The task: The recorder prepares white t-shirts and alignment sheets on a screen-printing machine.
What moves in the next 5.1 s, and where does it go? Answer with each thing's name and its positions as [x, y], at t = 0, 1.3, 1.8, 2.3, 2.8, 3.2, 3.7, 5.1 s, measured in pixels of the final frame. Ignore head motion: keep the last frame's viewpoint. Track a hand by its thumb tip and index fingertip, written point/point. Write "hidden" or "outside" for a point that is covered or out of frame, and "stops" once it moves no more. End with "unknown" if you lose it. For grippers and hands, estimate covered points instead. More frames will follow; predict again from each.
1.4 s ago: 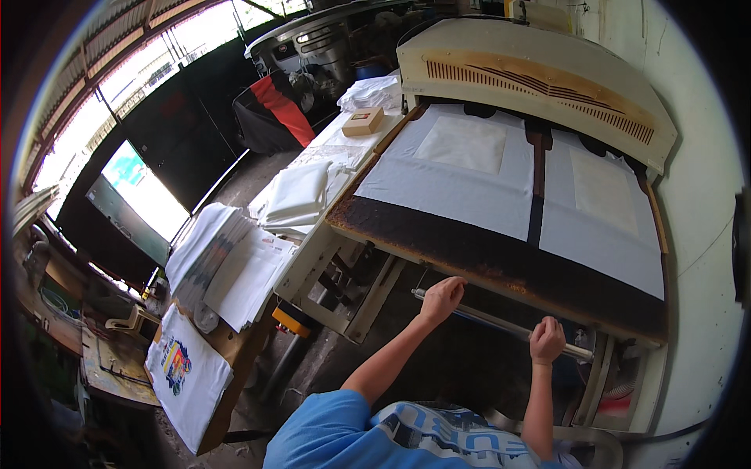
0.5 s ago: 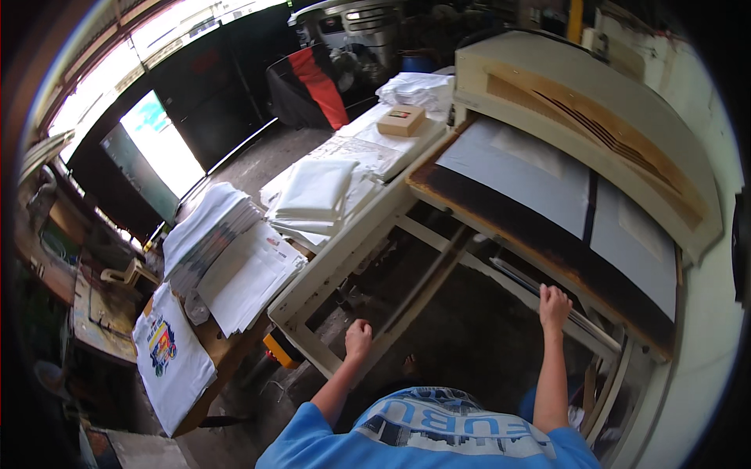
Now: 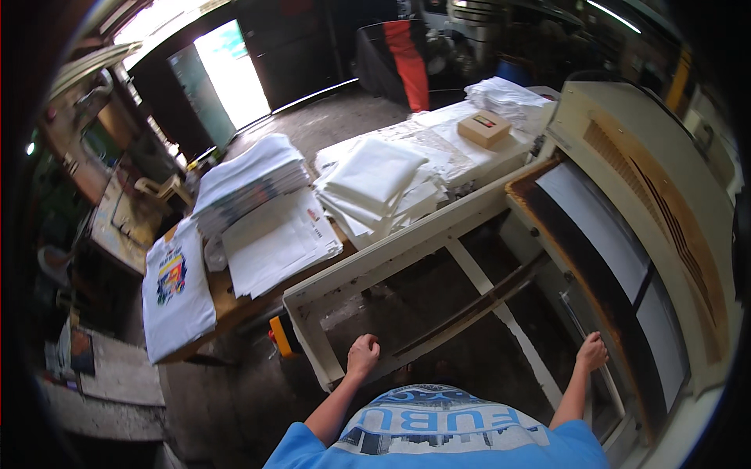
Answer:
sliding heat press tray: [604, 281] [603, 219] [601, 220] [603, 220] hidden hidden hidden hidden
left hand: [374, 342]/[374, 339] [366, 343]/[360, 351] [366, 350]/[364, 353] [363, 352]/[361, 358] [361, 354]/[357, 361] [347, 347]/[344, 351] [266, 338]/[270, 350] [262, 347]/[261, 356]
right hand: [599, 332]/[595, 343] [622, 264]/[630, 272] [626, 261]/[633, 266] [626, 260]/[633, 264] [625, 262]/[632, 265] [627, 263]/[634, 264] [634, 262]/[642, 262] [632, 269]/[638, 267]

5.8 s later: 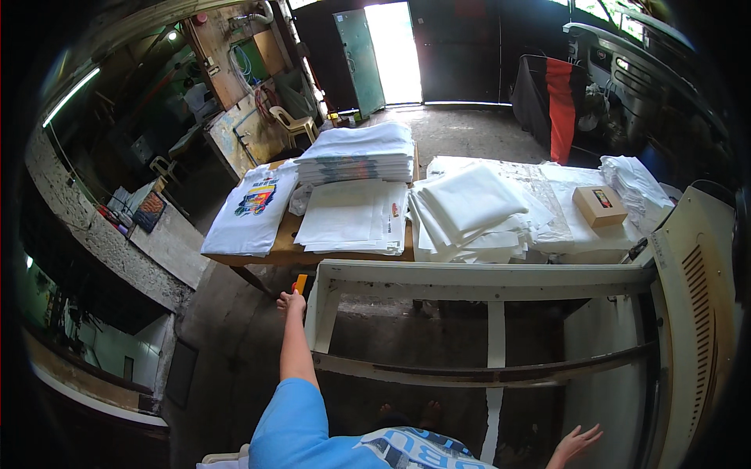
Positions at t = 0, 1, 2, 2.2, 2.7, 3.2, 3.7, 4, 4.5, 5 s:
left hand: [295, 290]/[284, 295] [291, 454]/[300, 457] [279, 452]/[283, 452] [297, 466]/outside [280, 461]/[287, 462] [294, 463]/[301, 464] [295, 466]/[301, 465] outside outside [246, 446]/[251, 445]
right hand: [585, 427]/[603, 423] [384, 341]/[386, 336] [408, 321]/[423, 327] [409, 289]/[420, 289] [246, 264]/[245, 258] [209, 322]/[207, 320] [200, 427]/[199, 428] [210, 455]/[211, 456] outside outside

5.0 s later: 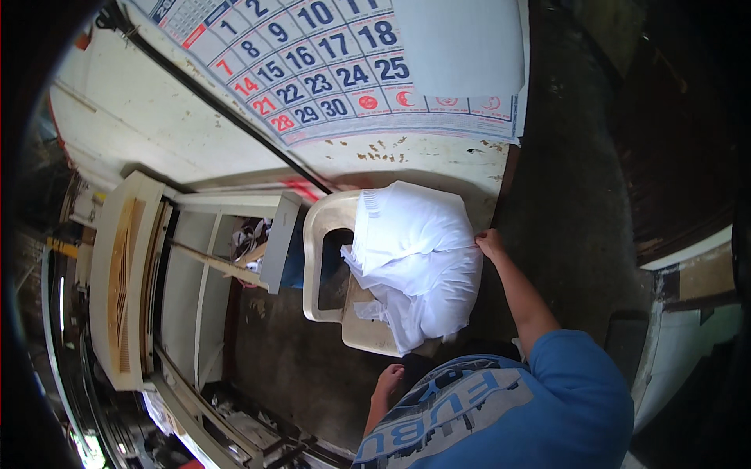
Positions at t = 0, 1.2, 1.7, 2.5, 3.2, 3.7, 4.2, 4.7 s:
plain white t-shirt: [417, 258] [417, 258] [421, 270] [438, 299] [425, 316] [379, 210] [409, 246] [404, 251]
left hand: [403, 368]/[403, 367] [415, 365]/[416, 361] [422, 367]/[423, 364] [394, 308]/[393, 300] [353, 332]/[351, 325] [352, 391]/[352, 384] [374, 383]/[374, 377] [407, 393]/[405, 389]
right hand: [476, 238]/[477, 237] [476, 239]/[480, 233] [461, 268]/[469, 267] [453, 311]/[440, 287] [400, 313]/[421, 321] [426, 108]/[418, 112] [444, 218]/[431, 191] [447, 223]/[427, 198]

